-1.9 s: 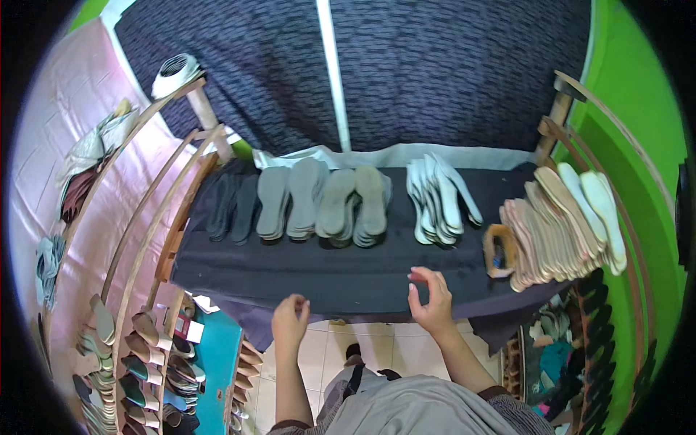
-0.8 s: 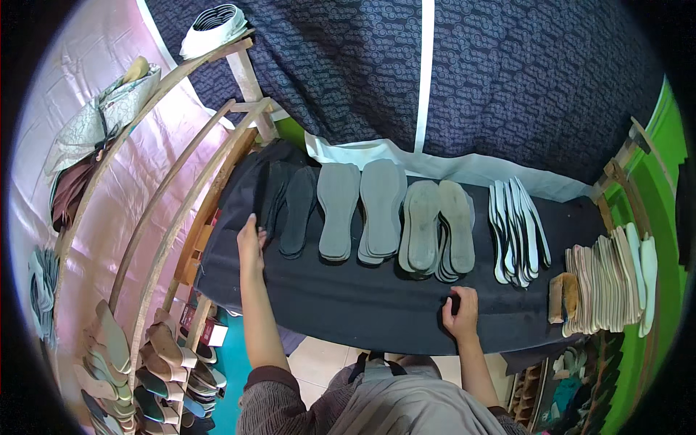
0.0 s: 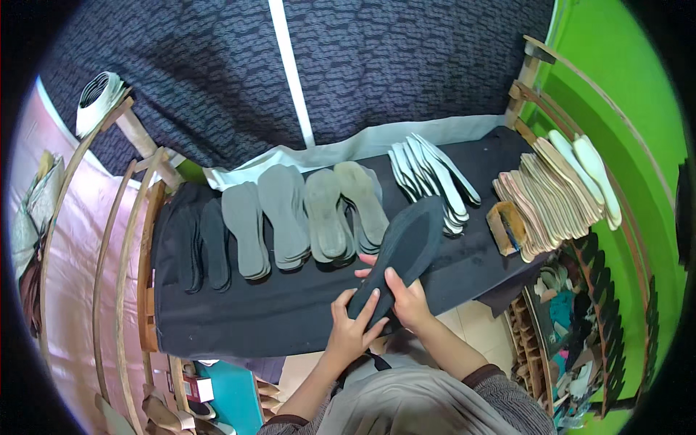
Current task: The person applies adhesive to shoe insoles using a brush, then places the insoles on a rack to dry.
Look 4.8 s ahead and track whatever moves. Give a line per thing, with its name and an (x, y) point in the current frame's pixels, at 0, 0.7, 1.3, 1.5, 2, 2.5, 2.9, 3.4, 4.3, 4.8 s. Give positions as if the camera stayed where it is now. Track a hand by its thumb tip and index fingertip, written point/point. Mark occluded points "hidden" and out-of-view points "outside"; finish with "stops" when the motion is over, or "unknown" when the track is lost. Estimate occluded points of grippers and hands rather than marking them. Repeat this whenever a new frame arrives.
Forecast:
black pointed insole: (398, 259) (381, 258) (385, 258) (383, 259) (353, 274) (324, 283) stops
blue-handled glue brush: (511, 235) (511, 235) (515, 235) (523, 233) (387, 295) (349, 268) (344, 270) (343, 258) (345, 248) (350, 266)
left hand: (379, 320)/(370, 290) (367, 263)/(372, 250) (360, 266)/(387, 263) (359, 266)/(394, 268) (334, 281)/(326, 261) (310, 288)/(315, 271) (317, 290)/(320, 269) stops
right hand: (390, 271)/(374, 253) (453, 261)/(462, 248) (521, 243)/(524, 234) (526, 244)/(526, 228) (384, 308)/(385, 295) (352, 287)/(345, 277) (348, 288)/(339, 277) (345, 284)/(340, 272) (344, 269)/(340, 260) (343, 271)/(343, 262)

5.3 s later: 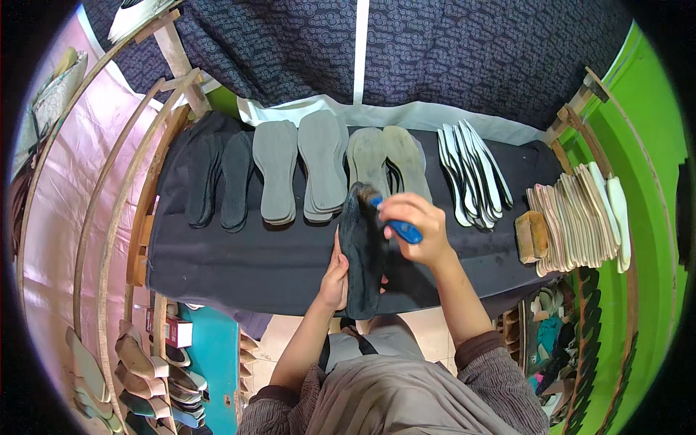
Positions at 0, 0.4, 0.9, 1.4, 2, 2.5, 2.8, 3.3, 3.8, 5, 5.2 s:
black pointed insole: (361, 250) (358, 245) (354, 243) (354, 242) (350, 241) (339, 243) (338, 242) (337, 242) (339, 242) (331, 245) (332, 244)
blue-handled glue brush: (389, 215) (375, 266) (369, 257) (365, 259) (373, 288) (370, 313) (368, 288) (363, 293) (375, 308) (381, 307) (381, 315)
left hand: (340, 252)/(344, 226) (336, 250)/(334, 226) (325, 253)/(345, 231) (315, 247)/(347, 231) (321, 246)/(350, 234) (315, 244)/(351, 238) (312, 245)/(349, 239) (316, 246)/(353, 243) (316, 247)/(353, 242) (308, 245)/(343, 237) (309, 244)/(345, 236)
right hand: (385, 228)/(386, 219) (376, 276)/(374, 265) (366, 276)/(366, 262) (363, 279)/(360, 266) (370, 305)/(367, 292) (372, 323)/(367, 314) (369, 306)/(364, 294) (364, 312)/(359, 297) (377, 314)/(370, 304) (386, 316)/(378, 309) (385, 321)/(377, 313)

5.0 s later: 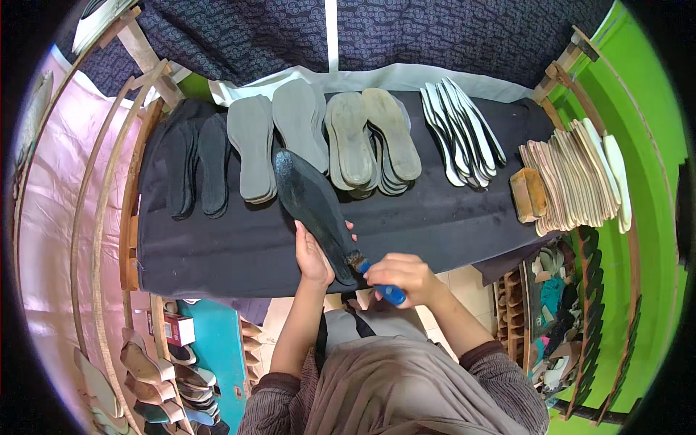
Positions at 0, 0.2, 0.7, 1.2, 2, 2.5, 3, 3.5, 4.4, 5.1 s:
black pointed insole: (318, 217) (319, 216) (320, 216) (338, 216) (343, 216) (344, 217) (356, 216) (353, 221) (343, 217) (339, 217)
blue-handled glue brush: (376, 278) (377, 288) (382, 279) (375, 215) (370, 251) (382, 204) (388, 179) (388, 193) (395, 215) (384, 205)
left hand: (294, 220)/(330, 207) (295, 219)/(332, 207) (298, 221)/(334, 210) (311, 221)/(351, 213) (317, 222)/(349, 212) (317, 222)/(358, 219) (330, 227)/(353, 213) (328, 227)/(352, 214) (316, 224)/(357, 222) (311, 225)/(356, 221)
right hand: (382, 288)/(373, 281) (382, 293)/(373, 286) (383, 286)/(379, 279) (367, 232)/(369, 217) (385, 255)/(367, 247) (386, 211)/(379, 201) (383, 194)/(388, 181) (382, 202)/(386, 190) (390, 219)/(390, 211) (383, 218)/(381, 208)

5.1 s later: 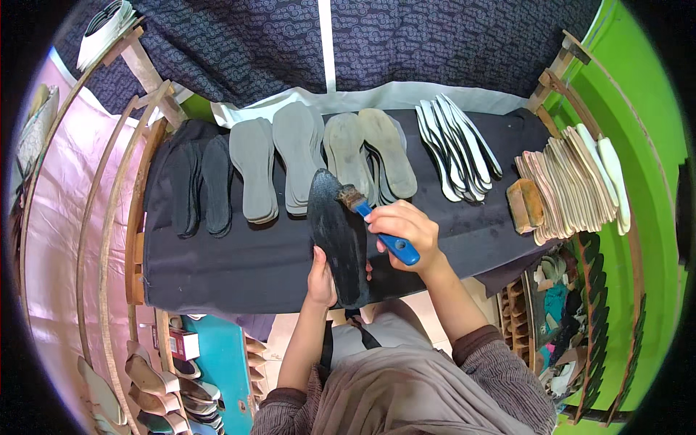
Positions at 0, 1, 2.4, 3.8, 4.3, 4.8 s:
black pointed insole: (338, 236) (323, 236) (322, 235) (314, 233) (316, 237) (312, 232)
blue-handled glue brush: (378, 224) (361, 238) (359, 235) (362, 274) (355, 260) (360, 263)
left hand: (311, 244)/(355, 239) (302, 242)/(338, 228) (303, 242)/(332, 226) (294, 243)/(313, 225) (294, 245)/(320, 227) (291, 243)/(319, 227)
right hand: (378, 237)/(376, 227) (363, 251)/(359, 242) (360, 249)/(356, 238) (362, 282)/(359, 270) (352, 271)/(352, 259) (356, 278)/(359, 263)

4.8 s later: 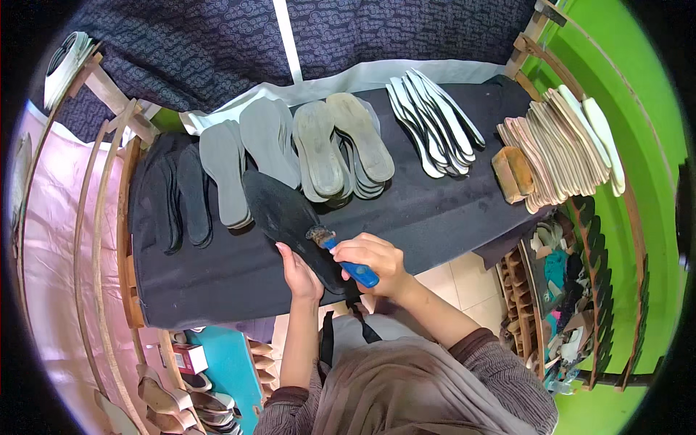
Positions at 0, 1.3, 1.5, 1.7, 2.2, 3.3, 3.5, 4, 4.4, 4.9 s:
black pointed insole: (293, 229) (292, 232) (291, 232) (293, 230) (293, 231) (290, 231) (289, 232) (296, 231) (378, 235) (573, 277)
blue-handled glue brush: (343, 257) (367, 275) (374, 281) (369, 278) (369, 303) (380, 286) (435, 254) (529, 182) (525, 192) (521, 185)
left hand: (273, 243)/(300, 222) (269, 243)/(301, 222) (271, 243)/(305, 224) (270, 242)/(303, 223) (271, 243)/(303, 223) (269, 243)/(299, 220) (266, 243)/(293, 220) (269, 240)/(295, 217) (335, 236)/(376, 221) (555, 279)/(564, 261)
right hand: (341, 272)/(340, 257) (365, 285)/(363, 275) (375, 289)/(371, 279) (370, 288)/(367, 280) (372, 308)/(366, 301) (384, 292)/(378, 283) (436, 257)/(438, 251) (533, 190)/(543, 186) (518, 201)/(538, 189) (530, 333)/(565, 306)

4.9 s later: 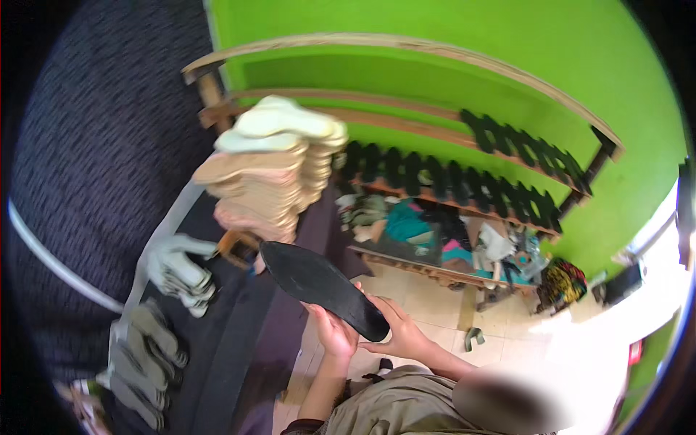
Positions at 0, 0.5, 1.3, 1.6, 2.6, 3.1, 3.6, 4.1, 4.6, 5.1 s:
black pointed insole: (322, 288) (449, 176) (453, 124) (452, 124) (453, 121) (453, 121) hidden hidden hidden hidden
left hand: (306, 308)/(311, 279) (432, 184)/(417, 165) (441, 127)/(433, 131) (443, 128)/(437, 122) (410, 172)/(409, 167) (349, 313)/(336, 309) outside outside outside outside
right hand: (362, 347)/(369, 296) (449, 241)/(479, 207) (444, 153)/(466, 137) (444, 152)/(466, 135) (457, 178)/(463, 166) (386, 288)/(383, 276) (252, 431)/(239, 422) outside outside/(150, 424) outside/(150, 424)

